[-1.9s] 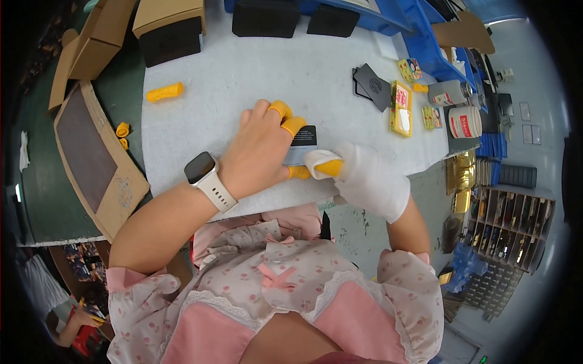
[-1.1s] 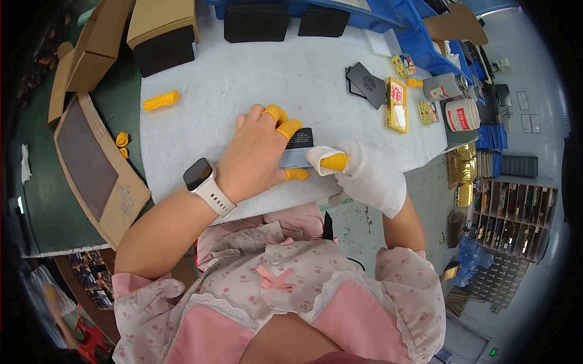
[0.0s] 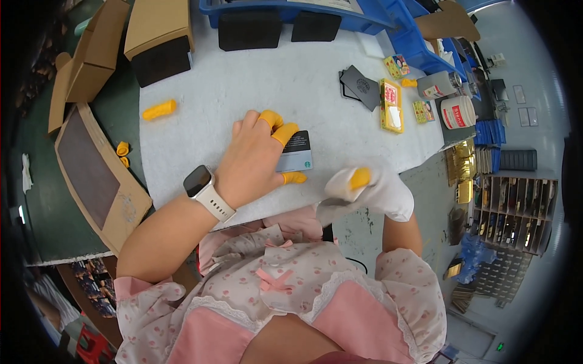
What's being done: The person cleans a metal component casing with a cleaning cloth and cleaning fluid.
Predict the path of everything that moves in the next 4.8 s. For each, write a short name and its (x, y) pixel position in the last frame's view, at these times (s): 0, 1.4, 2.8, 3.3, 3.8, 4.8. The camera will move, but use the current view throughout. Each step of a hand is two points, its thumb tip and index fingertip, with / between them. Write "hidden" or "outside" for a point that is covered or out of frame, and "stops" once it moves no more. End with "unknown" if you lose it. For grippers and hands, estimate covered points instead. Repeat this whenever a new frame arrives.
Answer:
black and light blue metal card: (291, 151) (266, 99) (268, 96) (266, 92) (271, 55) (284, 105)
white cleaning cloth: (335, 198) (323, 158) (322, 142) (320, 139) (318, 165) (327, 141)
left hand: (287, 171)/(293, 131) (273, 126)/(219, 55) (253, 127)/(235, 76) (256, 122)/(235, 78) (265, 118)/(219, 55) (269, 144)/(252, 61)
right hand: (338, 194)/(337, 181) (284, 59)/(279, 46) (328, 36)/(325, 31) (329, 50)/(336, 32) (286, 87)/(280, 57) (359, 30)/(348, 23)

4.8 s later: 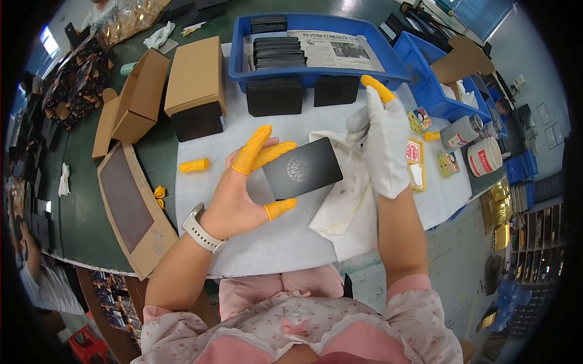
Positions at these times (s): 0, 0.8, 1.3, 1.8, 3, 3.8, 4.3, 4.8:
black and light blue metal card: (302, 169) (294, 146) (286, 140) (287, 138) (304, 154) (296, 149) (281, 176) (282, 181)
white cleaning cloth: (345, 202) (342, 200) (333, 223) (336, 208) (335, 211) (339, 204) (327, 223) (330, 221)
left hand: (289, 204)/(272, 128) (280, 182)/(264, 138) (276, 176)/(257, 133) (277, 176)/(257, 135) (288, 187)/(274, 145) (281, 183)/(265, 141) (289, 194)/(269, 147) (282, 199)/(270, 152)
right hand: (370, 89)/(361, 83) (361, 94)/(360, 93) (315, 124)/(318, 118) (316, 124)/(327, 100) (331, 115)/(333, 98) (334, 127)/(328, 104) (299, 159)/(298, 134) (306, 153)/(299, 128)

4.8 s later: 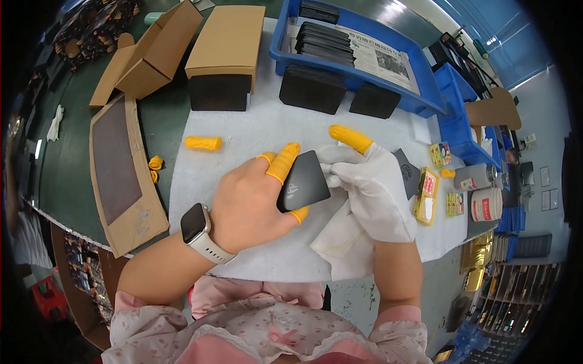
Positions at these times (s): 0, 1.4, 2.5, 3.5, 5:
right hand: (338, 161)/(332, 130) (325, 173)/(323, 146) (325, 171)/(314, 135) (322, 169)/(319, 140) (321, 167)/(316, 137)

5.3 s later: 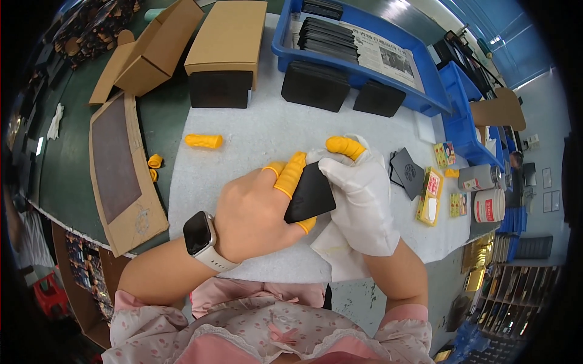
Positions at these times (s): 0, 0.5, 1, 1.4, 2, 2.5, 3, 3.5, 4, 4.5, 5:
black and light blue metal card: (307, 193) (304, 190) (299, 182) (294, 174) (303, 189) (307, 193) (298, 182) (306, 192) (303, 186) (292, 170) (297, 177)
left hand: (303, 212)/(298, 168) (298, 210)/(298, 153) (298, 203)/(295, 143) (295, 194)/(288, 137) (297, 210)/(296, 151) (299, 210)/(301, 158) (294, 201)/(294, 144) (298, 212)/(300, 156) (291, 207)/(292, 153) (293, 191)/(286, 138) (294, 200)/(287, 139)
right hand: (326, 165)/(326, 144) (327, 172)/(328, 142) (326, 177)/(323, 138) (327, 191)/(320, 129) (324, 171)/(323, 143) (327, 165)/(325, 140) (327, 175)/(320, 134) (323, 171)/(326, 142) (325, 174)/(329, 137) (325, 182)/(318, 131) (329, 179)/(319, 129)

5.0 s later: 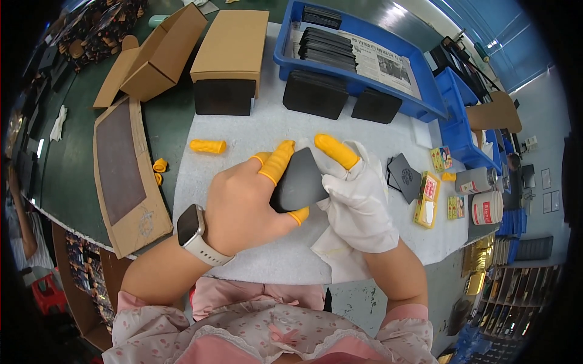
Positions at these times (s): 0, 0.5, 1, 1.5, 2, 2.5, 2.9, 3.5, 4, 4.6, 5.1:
black and light blue metal card: (298, 181) (307, 199) (295, 178) (294, 174) (307, 195) (307, 196) (295, 175) (295, 170) (305, 188) (306, 198) (295, 171)
white cleaning cloth: (339, 248) (338, 250) (338, 247) (338, 248) (338, 249) (346, 232) (348, 225) (343, 242) (343, 235) (340, 244) (347, 226)
left hand: (295, 204)/(288, 145) (296, 218)/(299, 170) (292, 199)/(290, 143) (293, 195)/(286, 143) (297, 216)/(288, 191) (299, 217)/(305, 162) (290, 195)/(287, 142) (284, 192)/(283, 139) (293, 210)/(294, 157) (293, 216)/(303, 167) (292, 190)/(287, 140)
right hand: (329, 182)/(319, 135) (325, 172)/(328, 147) (326, 181)/(317, 139) (326, 184)/(316, 135) (325, 167)/(322, 143) (361, 149)/(345, 126) (361, 145)/(357, 126) (324, 177)/(319, 148) (345, 134)/(349, 123) (323, 153)/(324, 132) (368, 135)/(362, 120)

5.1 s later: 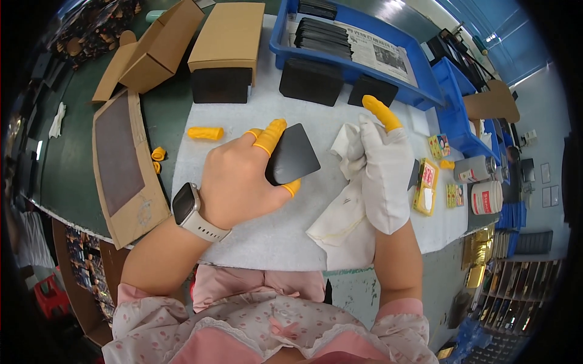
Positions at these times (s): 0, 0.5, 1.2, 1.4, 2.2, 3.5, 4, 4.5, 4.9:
black and light blue metal card: (291, 156) (314, 136) (309, 113) (326, 130) (329, 164) (327, 131) (300, 148) (322, 184) (300, 147)
white cleaning cloth: (344, 211) (342, 219) (333, 232) (333, 233) (350, 210) (344, 219) (337, 227) (346, 214) (336, 227)
left hand: (289, 175)/(284, 126) (299, 171)/(279, 113) (307, 174)/(283, 101) (308, 171)/(303, 111) (306, 196)/(311, 125) (303, 180)/(286, 128) (312, 191)/(284, 102) (324, 217)/(331, 143) (309, 174)/(284, 100)
right hand: (363, 119)/(357, 107) (347, 121)/(348, 106) (332, 150)/(328, 125) (293, 160)/(296, 140) (389, 102)/(383, 94) (362, 116)/(369, 101) (317, 147)/(322, 136) (365, 115)/(371, 99) (318, 142)/(323, 120)

